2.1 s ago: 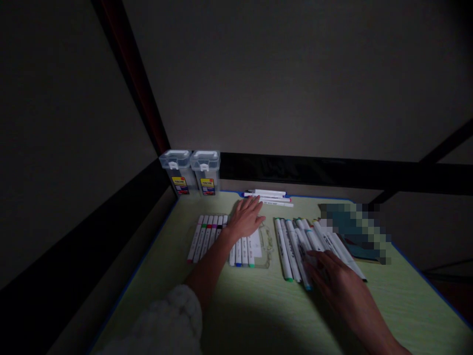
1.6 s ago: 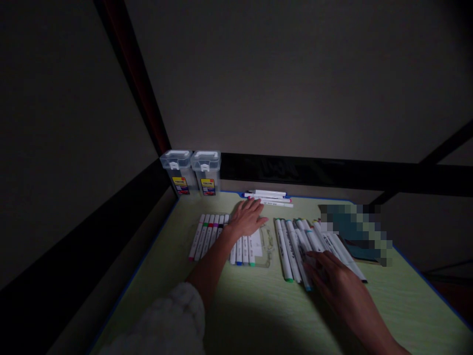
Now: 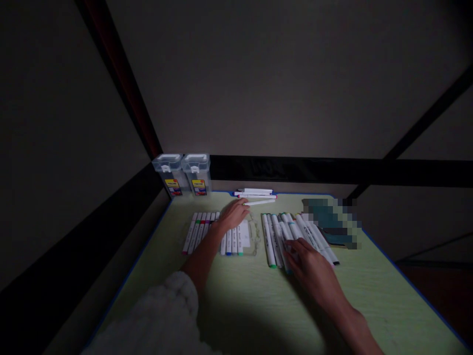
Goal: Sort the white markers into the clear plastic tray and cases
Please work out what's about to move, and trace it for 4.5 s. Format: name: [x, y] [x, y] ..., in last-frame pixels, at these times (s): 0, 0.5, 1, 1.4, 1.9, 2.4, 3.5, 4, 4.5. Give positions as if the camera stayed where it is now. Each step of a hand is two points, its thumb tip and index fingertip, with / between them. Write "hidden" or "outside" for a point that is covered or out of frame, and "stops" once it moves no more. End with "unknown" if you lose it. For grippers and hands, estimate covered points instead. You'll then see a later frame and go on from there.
white marker with lime-green ends: [258, 202] [245, 204] [242, 207] [248, 213] [259, 224] [259, 224] [257, 227] [255, 228] [251, 229]
left hand: [249, 211]/[251, 212] [231, 206]/[241, 208] [225, 217]/[233, 217] [230, 227]/[238, 226] [238, 237]/[247, 236] [247, 244]/[251, 237] [235, 237]/[238, 225] [236, 240]/[237, 227] [234, 238]/[230, 220]
right hand: [289, 252]/[283, 247] [286, 252]/[280, 248] [259, 257]/[253, 254] [253, 262]/[247, 239] [250, 262]/[250, 234] [253, 261]/[248, 234] [255, 255]/[252, 241] [254, 257]/[249, 243] [253, 259]/[247, 244]

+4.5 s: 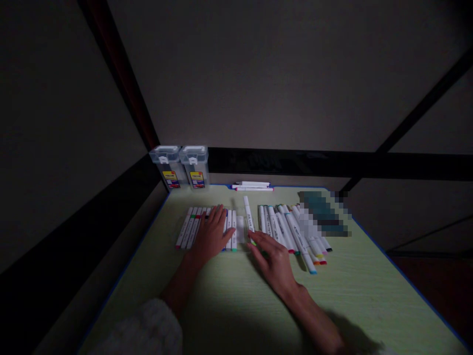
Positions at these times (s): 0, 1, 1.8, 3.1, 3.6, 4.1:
white marker with lime-green ends: [249, 218] [248, 221] [242, 227] [235, 238] [234, 240] [234, 241]
clear plastic tray of markers: [214, 229] [213, 233] [209, 242] stops
left hand: [232, 229]/[228, 212] [231, 227]/[226, 218] [223, 222]/[224, 217] [229, 219]/[236, 216] stops
right hand: [251, 246]/[245, 233] [249, 247]/[244, 235] [243, 253]/[238, 241] [234, 268]/[229, 254] [231, 273]/[227, 257] [231, 272]/[226, 257]

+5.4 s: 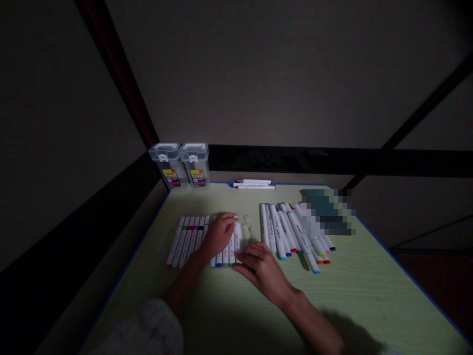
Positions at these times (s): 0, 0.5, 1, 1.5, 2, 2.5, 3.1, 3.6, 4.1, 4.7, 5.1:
left hand: [233, 224]/[241, 222] [233, 224]/[240, 222] [237, 229]/[240, 220] [237, 229]/[240, 221] [238, 229]/[240, 222] [237, 224]/[240, 215] [241, 199]/[243, 191] [243, 198]/[243, 187] [247, 201]/[244, 187] [245, 198]/[244, 193] [240, 197]/[240, 194]
right hand: [234, 270]/[232, 260] [234, 270]/[236, 267] stops

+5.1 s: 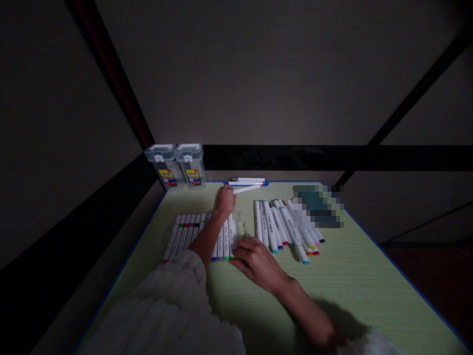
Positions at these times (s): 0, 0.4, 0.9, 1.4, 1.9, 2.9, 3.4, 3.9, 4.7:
white marker with pink ends: [246, 188] [245, 190] [242, 182] [237, 189] [236, 196] [237, 199] [238, 204] [238, 209] [237, 218]
left hand: [235, 195]/[235, 193] [234, 195]/[235, 195] [231, 188]/[232, 187] [226, 196]/[226, 194] [222, 204]/[221, 202] [219, 201]/[221, 203] [218, 200]/[219, 204] [217, 200]/[217, 207] [220, 201]/[216, 212]
right hand: [230, 262]/[234, 262] [231, 262]/[233, 261] [230, 262]/[234, 262] [231, 262]/[233, 261] [231, 262]/[233, 261] [231, 262]/[232, 261] [235, 255]/[232, 254] [253, 240]/[245, 232] [255, 239]/[245, 232]

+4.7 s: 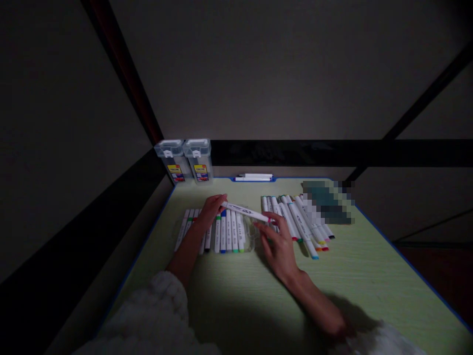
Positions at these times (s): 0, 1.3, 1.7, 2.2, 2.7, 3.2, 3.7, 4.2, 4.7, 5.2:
white marker with pink ends: [246, 212] [237, 217] [238, 221] [237, 222] [236, 223] [239, 224] [241, 225] [241, 229] stops
left hand: [228, 196]/[224, 207] [226, 193]/[223, 206] [228, 194]/[226, 199] [227, 194]/[222, 197] [229, 196]/[225, 199] [237, 204]/[236, 200] [239, 207]/[239, 200] [240, 209]/[241, 204] stops
right hand: [264, 233]/[253, 226] [256, 236]/[248, 229] [251, 240]/[245, 233] [246, 245]/[240, 234] [245, 249]/[238, 238] [241, 256]/[236, 247] [241, 255]/[234, 247] [239, 260]/[234, 256] [240, 258]/[236, 253] [242, 257]/[237, 246]

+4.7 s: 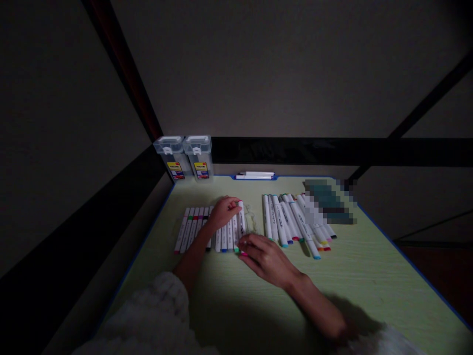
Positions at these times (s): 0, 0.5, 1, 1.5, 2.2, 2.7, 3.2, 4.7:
white marker with pink ends: [242, 228] [244, 228] [245, 227] [245, 227] [244, 227] [243, 227] [243, 225] [256, 213]
left hand: [240, 209]/[242, 203] [241, 208]/[242, 203] [242, 209]/[242, 203] [242, 209]/[242, 203] [242, 209]/[243, 202] [242, 209]/[242, 202] [241, 207]/[239, 200] [239, 197]/[231, 197]
right hand: [241, 258]/[237, 252] [243, 256]/[238, 245] [245, 256]/[239, 243] [245, 256]/[239, 242] [243, 256]/[239, 244] [243, 256]/[238, 244] [245, 254]/[239, 242] [274, 225]/[267, 217]

